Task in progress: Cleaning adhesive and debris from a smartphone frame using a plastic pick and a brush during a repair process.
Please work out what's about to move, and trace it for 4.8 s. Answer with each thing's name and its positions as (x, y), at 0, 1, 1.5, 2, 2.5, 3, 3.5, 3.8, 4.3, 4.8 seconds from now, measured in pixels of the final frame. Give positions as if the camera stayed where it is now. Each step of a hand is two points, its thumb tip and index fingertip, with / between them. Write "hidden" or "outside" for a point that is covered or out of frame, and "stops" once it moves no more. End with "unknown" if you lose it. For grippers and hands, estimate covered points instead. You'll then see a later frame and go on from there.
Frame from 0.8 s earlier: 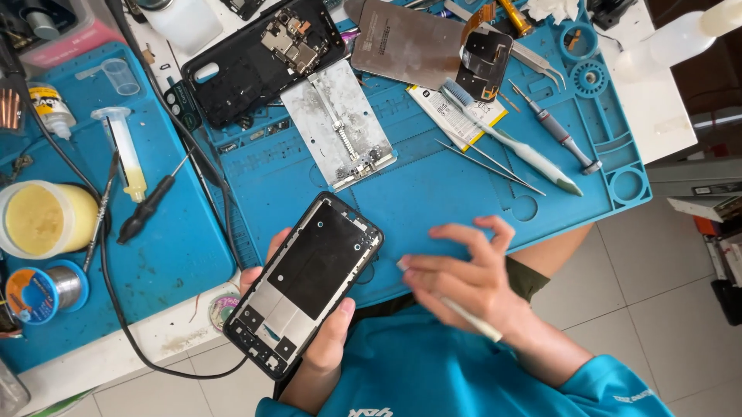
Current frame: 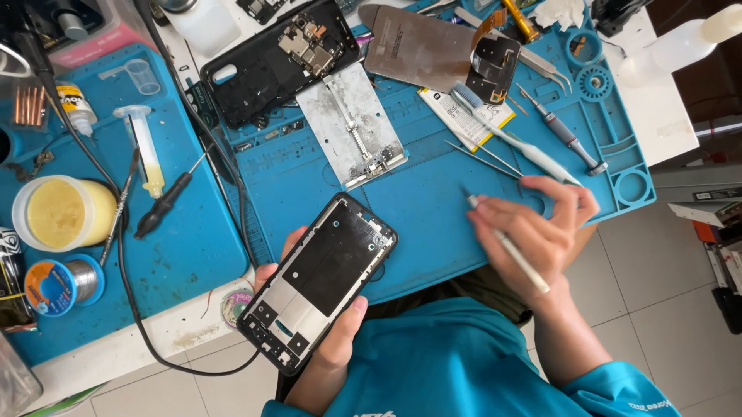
white-handled craft knife: (507, 243) (470, 284) (454, 285) (480, 262) (474, 267) (472, 263) (455, 272) (497, 220) (484, 228) (451, 244)
right hand: (473, 210)/(479, 214) (431, 248)/(430, 254) (416, 248)/(420, 250) (440, 228)/(444, 230) (434, 237)/(439, 234) (427, 245)/(434, 225) (419, 251)/(424, 233) (460, 198)/(466, 188) (446, 213)/(448, 201) (414, 225)/(418, 217)

